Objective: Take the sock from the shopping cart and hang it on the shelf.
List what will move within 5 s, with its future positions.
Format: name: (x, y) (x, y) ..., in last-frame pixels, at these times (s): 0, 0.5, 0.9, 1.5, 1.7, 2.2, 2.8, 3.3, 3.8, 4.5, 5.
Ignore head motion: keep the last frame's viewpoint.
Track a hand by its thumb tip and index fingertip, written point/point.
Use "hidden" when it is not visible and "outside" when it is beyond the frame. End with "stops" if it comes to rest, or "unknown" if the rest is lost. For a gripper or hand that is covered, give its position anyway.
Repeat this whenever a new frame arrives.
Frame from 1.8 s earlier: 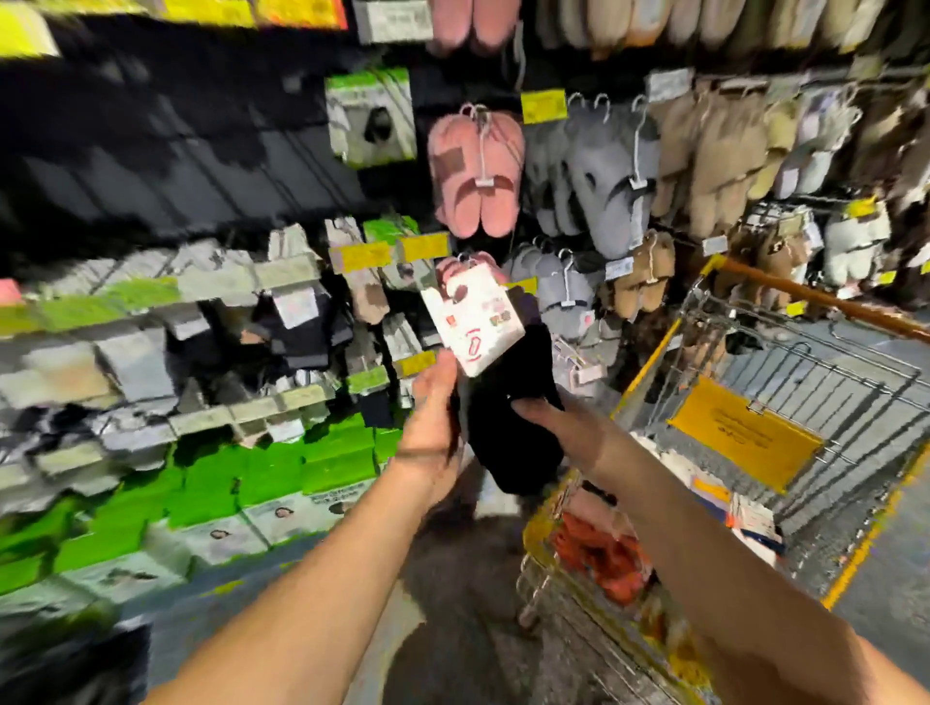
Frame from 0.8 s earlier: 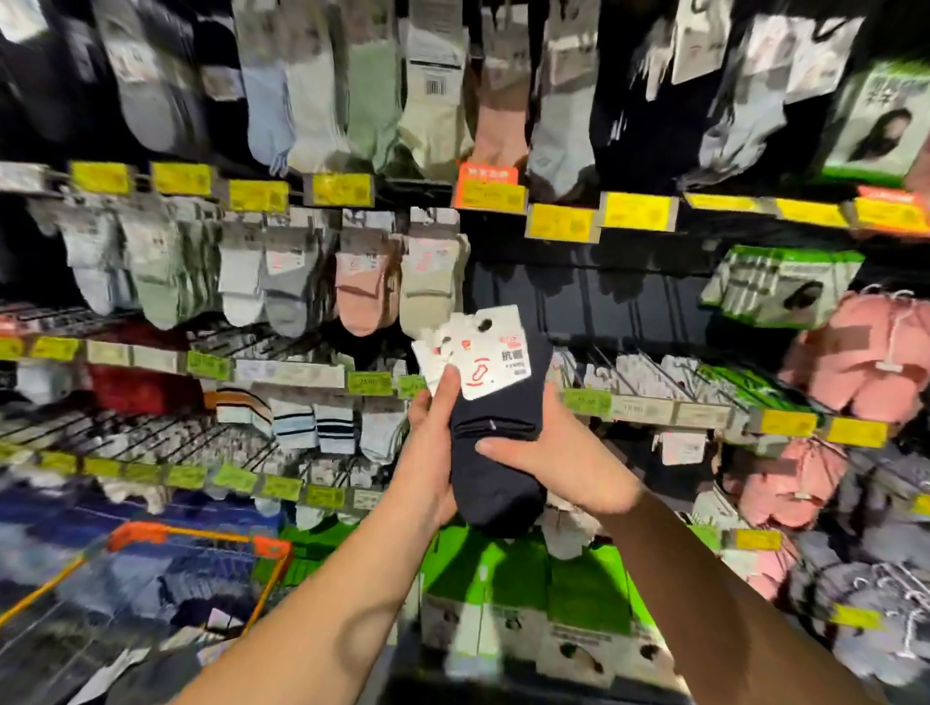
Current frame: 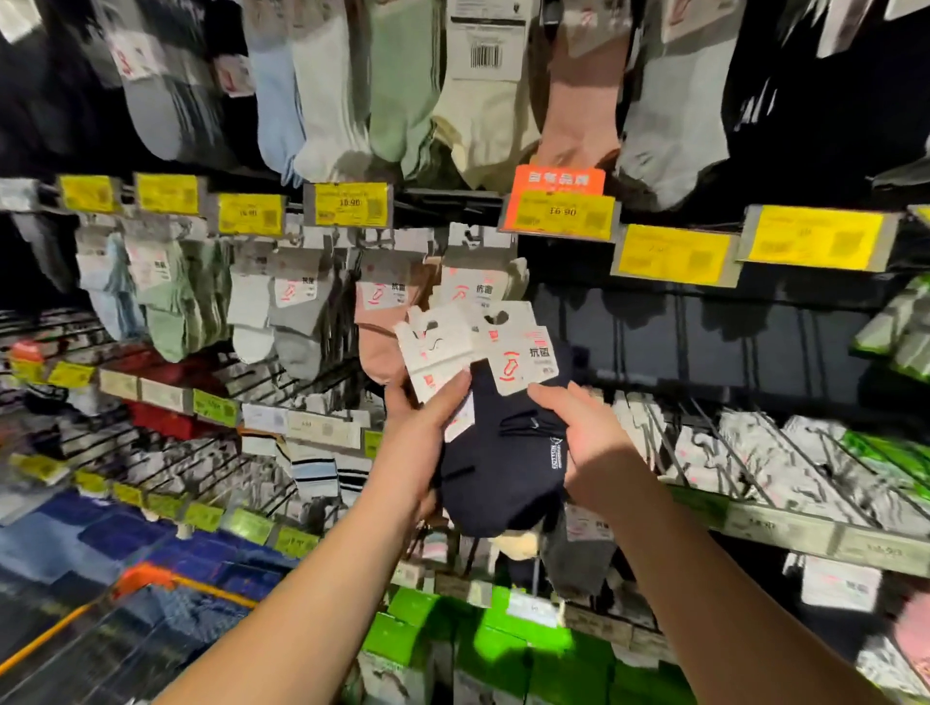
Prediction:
black sock pair with white tag: (520, 414) (546, 370) (539, 340) (534, 327) (538, 324) (514, 298) (514, 298) hidden hidden hidden hidden
black sock pair with white tag: (450, 422) (363, 400) (339, 387) (344, 375) (358, 376) (361, 380) (383, 384) (460, 362) (476, 323) (505, 315) (477, 290)
left hand: (467, 383)/(436, 366) (413, 362)/(404, 335) (417, 348)/(414, 319) (422, 342)/(420, 310) (431, 344)/(430, 315) (443, 358)/(432, 327) (440, 331)/(443, 326) (409, 337)/(408, 318) (411, 328)/(413, 308) (424, 325)/(418, 302) (421, 334)/(411, 307)
right hand: (526, 392)/(524, 378) (568, 351)/(560, 340) (557, 320)/(551, 304) (549, 306)/(552, 298) (550, 307)/(555, 311) (536, 333)/(529, 347) (489, 356)/(482, 343) (563, 344)/(565, 331) (564, 284)/(573, 289) (555, 281)/(585, 284) (554, 320)/(563, 326)

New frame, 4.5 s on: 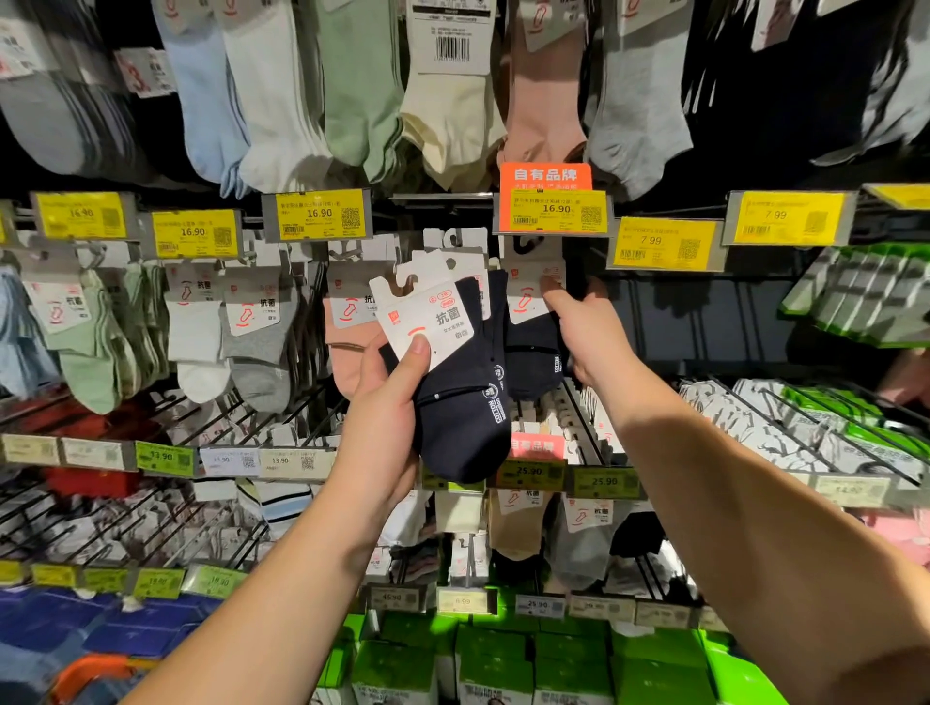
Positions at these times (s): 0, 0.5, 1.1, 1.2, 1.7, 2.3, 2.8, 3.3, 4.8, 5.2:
black sock pair with white tag: (535, 323) (533, 301) (533, 301) (533, 301) hidden hidden hidden hidden hidden hidden
black sock pair with white tag: (450, 378) (446, 384) (489, 396) (507, 391) (545, 353) (533, 331) (534, 318) (542, 315) hidden hidden
black sock pair with white tag: hidden hidden hidden (444, 377) (436, 357) (445, 351) (453, 348) (468, 362) (538, 329) (538, 322)
left hand: (424, 339)/(415, 316) (422, 350)/(408, 321) (435, 355)/(445, 344) (443, 373)/(445, 355) (420, 363)/(412, 332) (430, 356)/(417, 324) (435, 352)/(426, 327) (454, 366)/(441, 342) (514, 316)/(499, 314) (514, 321)/(495, 317)
right hand: (543, 278)/(563, 278) (550, 319)/(555, 324) (494, 380)/(493, 355) (511, 368)/(510, 348) (561, 328)/(562, 314) (544, 287)/(563, 285) (544, 295)/(569, 299) (561, 345)/(544, 361) (553, 307)/(541, 325) (550, 309)/(561, 335)

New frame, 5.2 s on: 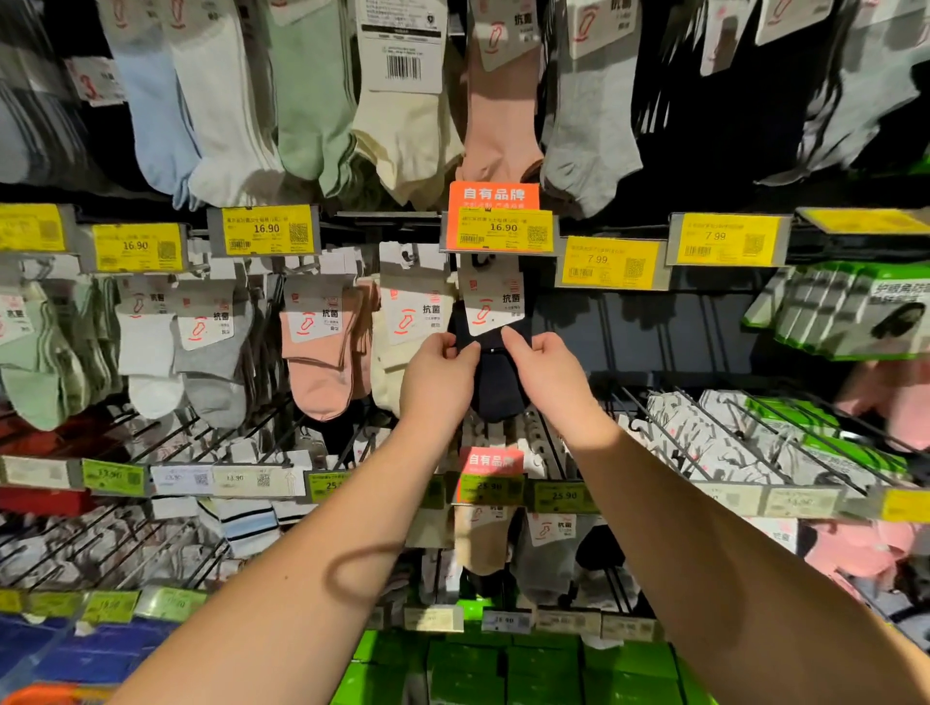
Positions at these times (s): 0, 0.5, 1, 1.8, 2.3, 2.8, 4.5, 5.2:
left hand: (471, 337)/(454, 332) (505, 523)/(493, 509) outside outside outside outside outside outside
right hand: (506, 324)/(519, 349) (572, 503)/(581, 509) outside unknown

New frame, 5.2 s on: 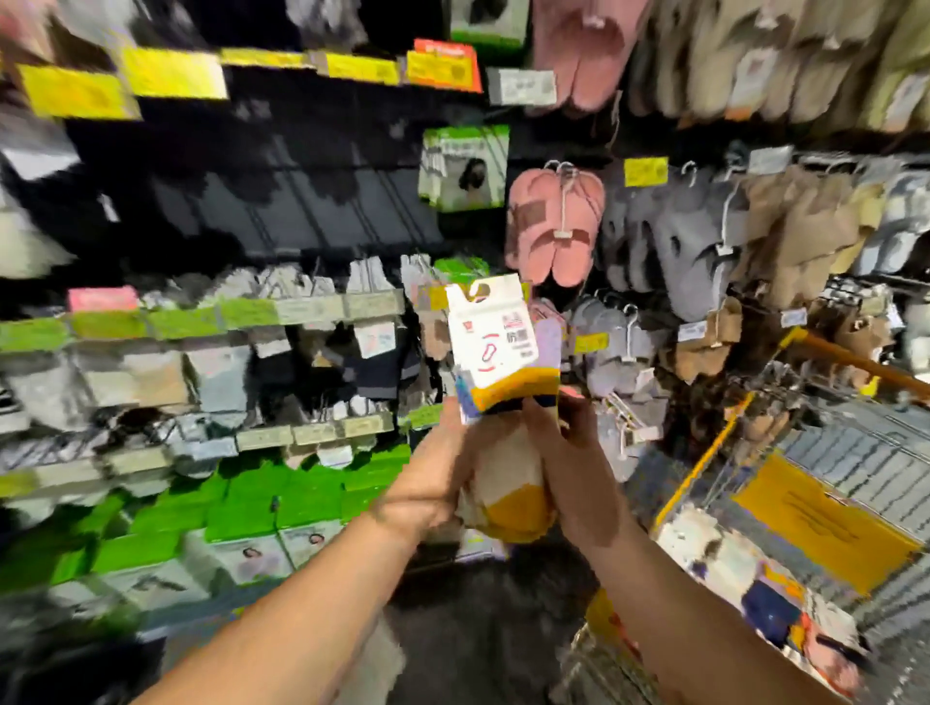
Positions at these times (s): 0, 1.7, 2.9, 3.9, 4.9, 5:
white and yellow sock pair: (501, 410) (114, 278) (152, 237) (96, 302) (156, 226) (159, 226)
left hand: (508, 419)/(509, 409) (55, 240)/(66, 254) outside (26, 258)/(58, 274) outside outside
right hand: (523, 401)/(530, 396) (107, 221)/(143, 239) (153, 203)/(155, 202) (88, 255)/(92, 270) (152, 183)/(152, 189) (153, 184)/(157, 191)

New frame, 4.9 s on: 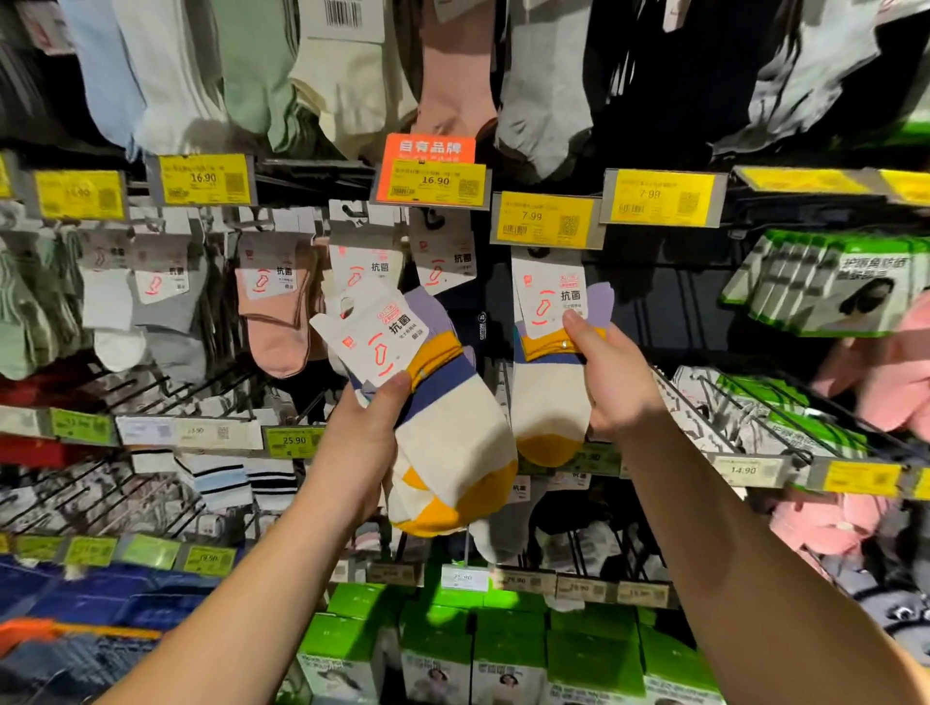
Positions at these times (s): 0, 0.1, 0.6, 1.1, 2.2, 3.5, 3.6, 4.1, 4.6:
white and yellow sock pair: (552, 363) (553, 363) (530, 337) (517, 304) hidden hidden hidden hidden hidden
white and yellow sock pair: (436, 404) (434, 405) (442, 407) (450, 415) (543, 402) (527, 329) (527, 328) (526, 315) (526, 315)
white and yellow sock pair: hidden hidden hidden hidden (403, 421) (431, 404) (431, 405) (443, 421) (467, 415)
left hand: (408, 366)/(405, 355) (407, 366)/(402, 356) (412, 374)/(412, 360) (429, 381)/(419, 374) (412, 407)/(413, 383) (443, 392)/(443, 365) (441, 392)/(441, 364) (462, 406)/(454, 366) (438, 375)/(430, 368)
right hand: (563, 314)/(548, 316) (563, 316)/(550, 318) (541, 298)/(532, 310) (528, 327)/(524, 354) (559, 360)/(549, 349) (540, 301)/(552, 328) (537, 304)/(555, 331) (468, 348)/(478, 364) (476, 369)/(470, 359)

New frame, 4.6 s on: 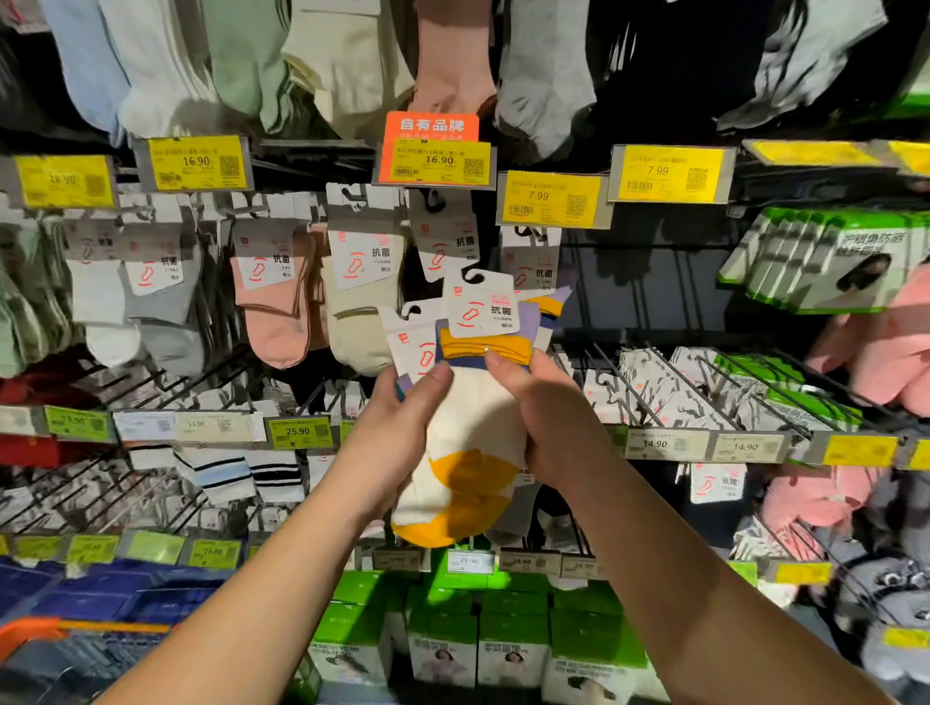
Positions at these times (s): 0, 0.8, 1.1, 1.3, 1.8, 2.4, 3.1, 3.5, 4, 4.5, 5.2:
white and yellow sock pair: (477, 400) (543, 355) (544, 343) (540, 331) (528, 308) (532, 297) (532, 297) hidden hidden hidden hidden
white and yellow sock pair: hidden (415, 405) (427, 398) (432, 395) (443, 396) (457, 409) (475, 405) (509, 376) (545, 346) (552, 337) (527, 306)
white and yellow sock pair: hidden hidden hidden hidden hidden hidden hidden (436, 412) (435, 395) (440, 397) (450, 395)
left hand: (446, 361)/(437, 354) (400, 354)/(399, 344) (412, 347)/(416, 338) (418, 346)/(421, 335) (428, 343)/(431, 333) (459, 364)/(445, 343) (421, 357)/(452, 352) (439, 357)/(427, 347) (414, 343)/(414, 333) (419, 344)/(417, 333) (439, 343)/(431, 335)
right hand: (483, 353)/(476, 344) (550, 333)/(541, 313) (550, 316)/(543, 300) (547, 302)/(544, 295) (534, 283)/(560, 301) (502, 340)/(502, 371) (491, 364)/(480, 370) unknown

